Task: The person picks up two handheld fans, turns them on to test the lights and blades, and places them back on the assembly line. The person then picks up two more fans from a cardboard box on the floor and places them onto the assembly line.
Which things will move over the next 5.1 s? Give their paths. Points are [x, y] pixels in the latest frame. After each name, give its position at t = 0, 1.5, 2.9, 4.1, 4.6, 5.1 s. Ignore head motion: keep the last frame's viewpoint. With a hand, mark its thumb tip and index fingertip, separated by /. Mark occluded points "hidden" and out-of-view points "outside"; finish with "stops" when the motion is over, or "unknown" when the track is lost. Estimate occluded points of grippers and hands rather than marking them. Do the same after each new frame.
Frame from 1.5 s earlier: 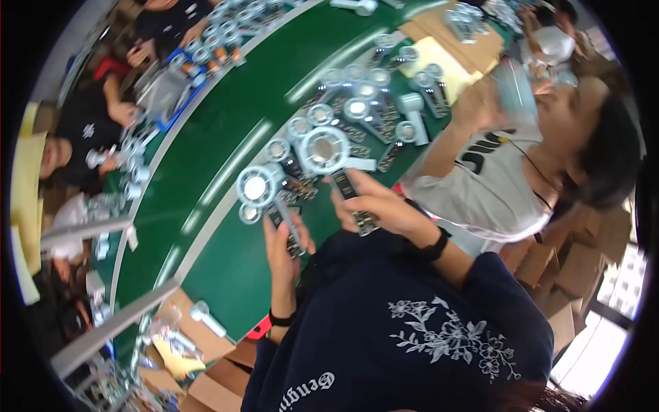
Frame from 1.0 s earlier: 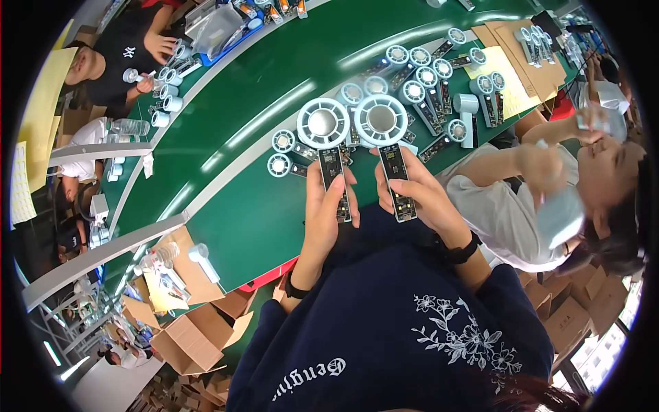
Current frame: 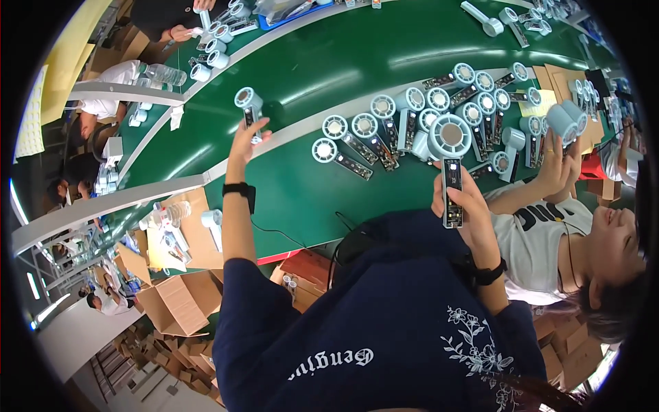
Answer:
light blue handheld fan: [451, 160] [476, 89] [489, 102] [466, 141] [459, 137] [450, 140]
light blue handheld fan: [484, 21] [484, 21] [439, 30] [391, 125] [382, 127] [389, 130]
left hand: [260, 118]/[261, 118] [401, 9]/outside [434, 43]/[426, 53] [406, 163]/[404, 142] [398, 160]/[398, 142] [407, 165]/[401, 145]
right hand: [453, 187]/[438, 163] [478, 106]/[467, 87] [489, 119]/[474, 103] [471, 173]/[446, 143] [466, 170]/[436, 138] [455, 177]/[430, 140]

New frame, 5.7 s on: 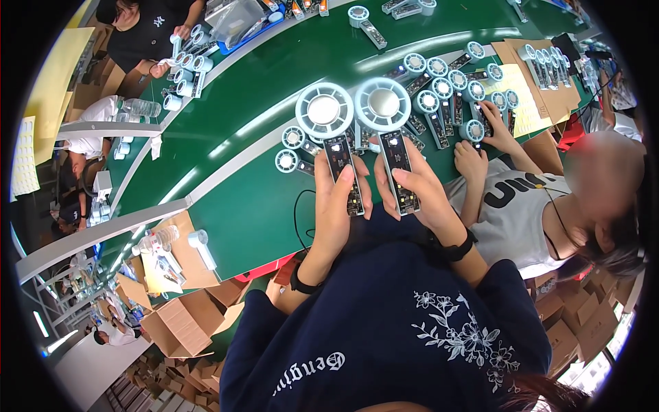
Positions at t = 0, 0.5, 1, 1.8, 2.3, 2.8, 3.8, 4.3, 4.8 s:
light blue handheld fan: [390, 134] [393, 136] [387, 140] [382, 153] [386, 151] [400, 129] [465, 152] [465, 151] [466, 137]
light blue handheld fan: [334, 137] [333, 139] [331, 144] [320, 153] [325, 154] [351, 120] [506, 73] [503, 78] hidden
light blue handheld fan: [366, 25] [366, 25] [366, 25] [366, 25] [366, 25] [366, 25] [366, 25] [366, 25] [255, 72]
left hand: [346, 166]/[345, 150] [346, 170]/[341, 146] [347, 173]/[342, 151] [330, 171]/[329, 153] [335, 172]/[331, 150] [361, 137]/[358, 124] [498, 84]/[495, 71] [495, 84]/[496, 75] [266, 94]/[249, 96]
right hand: [397, 168]/[376, 138] [398, 169]/[375, 139] [392, 173]/[372, 142] [383, 173]/[379, 144] [387, 171]/[380, 145] [409, 145]/[405, 111] [453, 151]/[456, 155] [456, 150]/[465, 162] [488, 1]/[495, 3]

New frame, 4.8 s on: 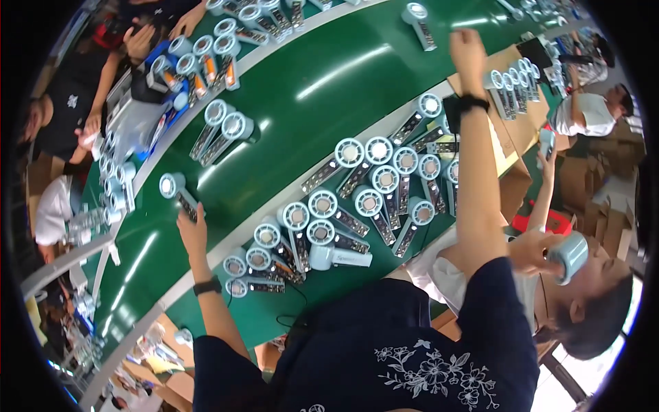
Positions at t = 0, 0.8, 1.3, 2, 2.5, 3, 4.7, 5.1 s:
light blue handheld fan: [179, 195] [174, 214] [185, 328] [230, 411] outside outside outside outside
light blue handheld fan: [419, 24] [412, 10] hidden outside outside outside outside outside
left hand: [199, 206]/[184, 208] [193, 226]/[195, 228] [216, 315]/[212, 281] [246, 382]/[246, 356] [256, 388]/[254, 356] [255, 393]/[249, 361] [267, 388]/[259, 363] [272, 388]/[270, 356]
right hand: [451, 30]/[460, 29] [401, 28]/[401, 34] [377, 315]/[341, 277] [315, 375]/[295, 352] [301, 387]/[281, 368] [296, 389]/[274, 368] [305, 386]/[286, 360] [315, 383]/[296, 359]

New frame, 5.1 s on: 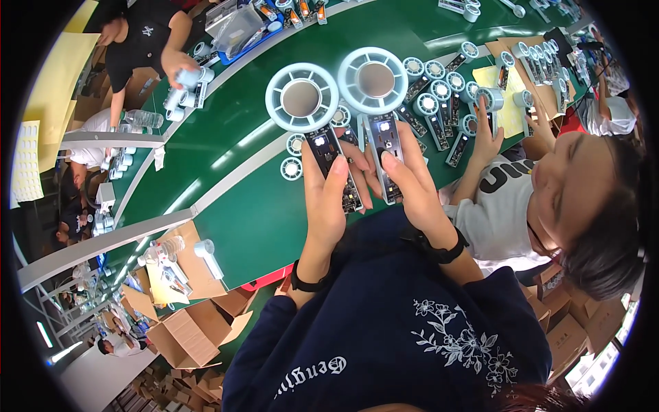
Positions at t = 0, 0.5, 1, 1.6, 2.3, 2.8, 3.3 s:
light blue handheld fan: [315, 128] [295, 157] [288, 171] [238, 172] [248, 156] [472, 78] [493, 79]
light blue handheld fan: [379, 113] [355, 138] [328, 149] [367, 104] [388, 119] [494, 113] [491, 136]
left hand: [336, 154]/[342, 128] [320, 182]/[320, 158] [292, 183]/[308, 176] [240, 185]/[260, 179] [248, 167]/[269, 166] [469, 101]/[464, 104] [501, 89]/[500, 96]
right hand: [389, 156]/[371, 127] [368, 174]/[351, 152] [339, 168]/[335, 156] [370, 125]/[368, 117] [384, 140]/[381, 132] [477, 120]/[478, 123] [471, 135]/[473, 144]

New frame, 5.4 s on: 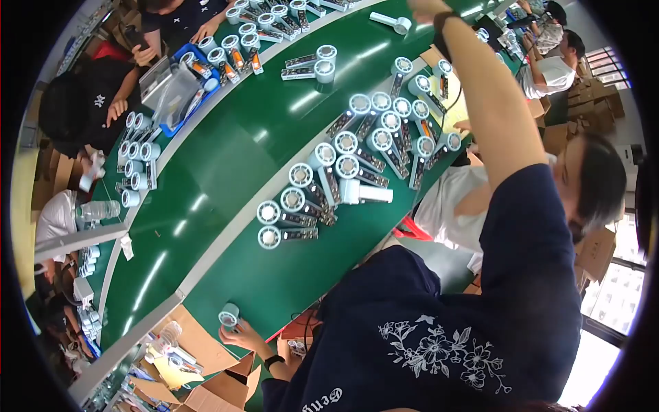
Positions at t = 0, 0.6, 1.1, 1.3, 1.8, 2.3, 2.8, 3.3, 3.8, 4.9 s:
light blue handheld fan with loose circuit board: [231, 319] [236, 349] [238, 335] [243, 335] [251, 318] [233, 328] [246, 362] [268, 342] [279, 332] [277, 347]
light blue handheld fan: [393, 23] [393, 23] [349, 39] [348, 41] [350, 19] [312, 344] [324, 325] [357, 312] [366, 298] [340, 307]
left hand: [237, 334]/[219, 340] [244, 340]/[236, 350] [253, 331]/[242, 340] [259, 329]/[247, 335] [263, 314]/[253, 315] [245, 333]/[247, 326] [275, 355]/[262, 341] [302, 338]/[270, 319] [312, 335]/[273, 314] [311, 346]/[276, 323]
right hand: [389, 17]/[393, 18] [346, 76]/[351, 80] [340, 39]/[337, 47] [341, 45]/[340, 51] [324, 36]/[315, 38] [309, 280]/[274, 278] [349, 351]/[328, 338] [385, 357]/[356, 341] [375, 342]/[340, 318] [353, 344]/[327, 321]

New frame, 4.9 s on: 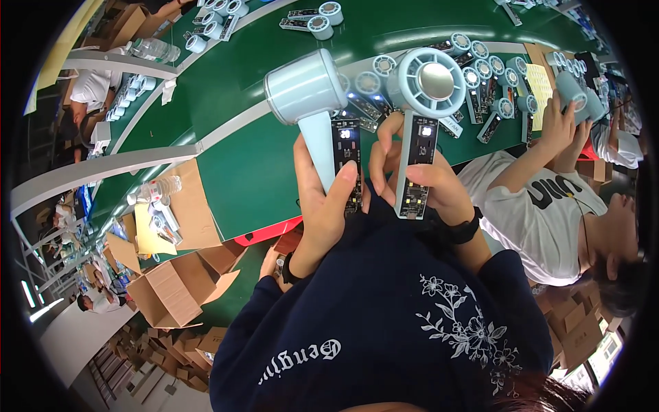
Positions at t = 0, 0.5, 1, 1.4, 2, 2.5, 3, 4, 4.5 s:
light blue handheld fan with loose circuit board: [316, 115] [310, 118] [315, 124] [316, 121] [317, 124] [318, 120] [324, 118] [322, 117] [332, 110]
light blue handheld fan: [424, 115] [409, 123] [392, 128] [397, 127] [393, 137] [393, 135] [400, 132] [393, 120] [407, 121]
left hand: [349, 163]/[323, 124] [344, 167]/[317, 126] [351, 175]/[322, 133] [351, 172]/[322, 131] [358, 176]/[321, 130] [354, 158]/[319, 124] [358, 167]/[328, 126] [359, 147]/[333, 117] [366, 143]/[348, 124]
right hand: [415, 170]/[388, 144] [396, 182]/[379, 159] [393, 184]/[373, 168] [391, 186]/[370, 164] [392, 192]/[374, 168] [385, 192]/[372, 164] [397, 186]/[375, 159] [391, 149]/[384, 154] [402, 148]/[397, 155]

